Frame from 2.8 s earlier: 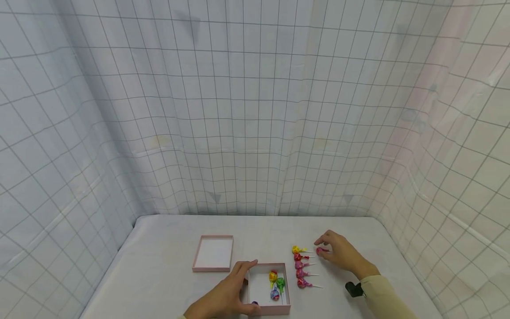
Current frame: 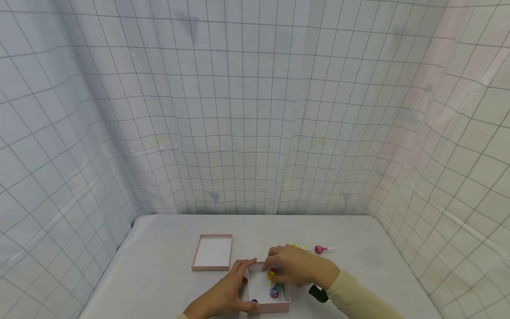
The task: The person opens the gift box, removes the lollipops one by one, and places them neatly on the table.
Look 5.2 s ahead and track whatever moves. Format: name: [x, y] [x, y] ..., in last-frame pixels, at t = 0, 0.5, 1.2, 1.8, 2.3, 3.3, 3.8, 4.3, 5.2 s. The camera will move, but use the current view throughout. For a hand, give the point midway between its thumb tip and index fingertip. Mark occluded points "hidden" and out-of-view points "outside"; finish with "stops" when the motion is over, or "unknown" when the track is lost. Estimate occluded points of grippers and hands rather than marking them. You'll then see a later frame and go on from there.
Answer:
purple lollipop: [254, 301] [254, 301] [254, 299] [253, 299] [253, 293] [256, 286] [259, 278] [266, 274] [288, 265]
right hand: [261, 275] [252, 288] [248, 291] [246, 295] [245, 293] [249, 287] [251, 279] [257, 274] [276, 266]

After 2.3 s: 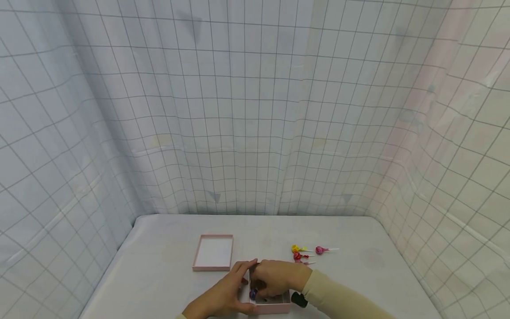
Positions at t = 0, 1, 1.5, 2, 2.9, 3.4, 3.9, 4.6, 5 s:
purple lollipop: [253, 294] [257, 287] [260, 279] [267, 275] [289, 266] [297, 261] [307, 257] [318, 254] [323, 254]
right hand: [246, 294] [250, 288] [252, 279] [258, 275] [277, 267] [285, 263] [295, 258] [307, 255] [311, 256]

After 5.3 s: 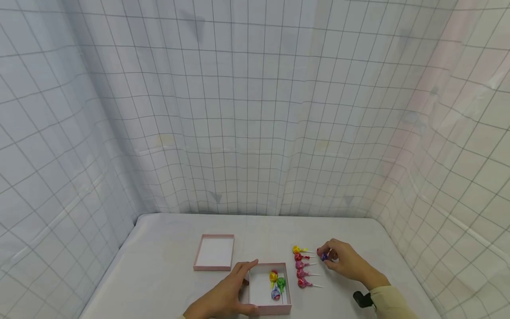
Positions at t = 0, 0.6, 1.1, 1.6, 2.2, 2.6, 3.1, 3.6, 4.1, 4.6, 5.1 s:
right hand: [313, 258] [313, 260] [313, 262] [314, 260] [314, 260] [313, 259] [301, 257] [284, 261] [269, 266] [263, 272] [260, 276]

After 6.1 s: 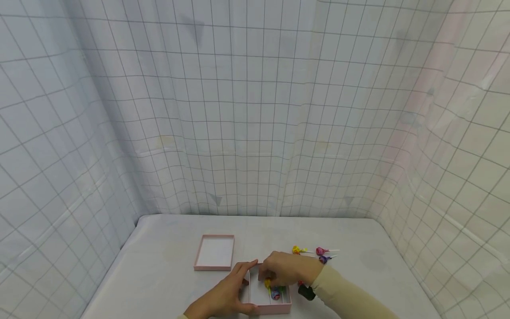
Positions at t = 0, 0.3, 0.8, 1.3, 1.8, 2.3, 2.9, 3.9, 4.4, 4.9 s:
yellow and red lollipop: [269, 283] [269, 284] [268, 285] [270, 286] [272, 279] [279, 274] [286, 269] [302, 260] [308, 256] [315, 254]
right hand: [256, 283] [257, 287] [257, 290] [259, 290] [263, 281] [269, 277] [274, 271] [291, 263] [298, 259] [304, 256]

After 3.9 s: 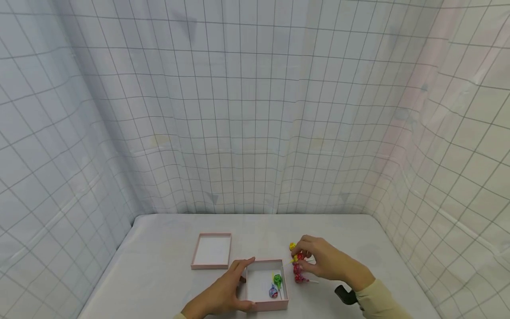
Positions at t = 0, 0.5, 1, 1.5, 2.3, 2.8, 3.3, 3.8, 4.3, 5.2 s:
yellow and red lollipop: [299, 257] [305, 253] [311, 250] [316, 251] [320, 254] [321, 256] [321, 259] [320, 260] stops
right hand: [287, 260] [294, 255] [300, 253] [304, 252] [310, 255] [311, 257] [310, 261] [310, 263] [311, 262] [315, 264]

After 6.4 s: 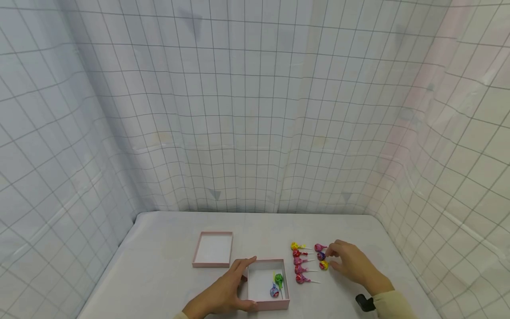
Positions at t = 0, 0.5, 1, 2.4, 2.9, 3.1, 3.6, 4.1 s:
light blue lollipop: [274, 291] [274, 291] [274, 291] [275, 292] [273, 292] [273, 291] [269, 285] [265, 278]
right hand: [319, 261] [303, 258] [278, 266] [265, 293] [262, 294] [261, 294] [258, 288] [255, 281]

